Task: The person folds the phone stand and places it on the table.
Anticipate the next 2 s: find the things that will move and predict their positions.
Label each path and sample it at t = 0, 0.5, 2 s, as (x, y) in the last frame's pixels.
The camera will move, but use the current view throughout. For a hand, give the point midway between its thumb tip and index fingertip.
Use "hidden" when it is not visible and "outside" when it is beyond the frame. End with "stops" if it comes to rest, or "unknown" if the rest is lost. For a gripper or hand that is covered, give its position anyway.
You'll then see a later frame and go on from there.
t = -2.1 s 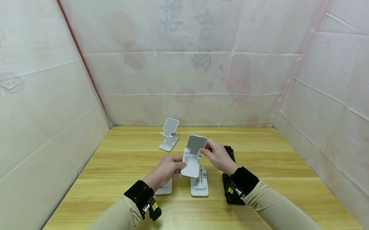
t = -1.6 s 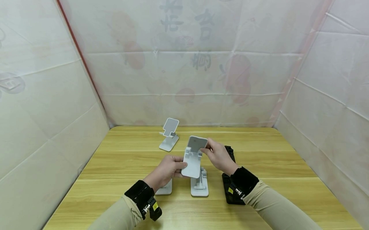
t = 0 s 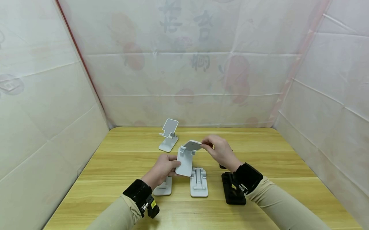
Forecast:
right hand: (199, 147) (199, 150) (193, 163)

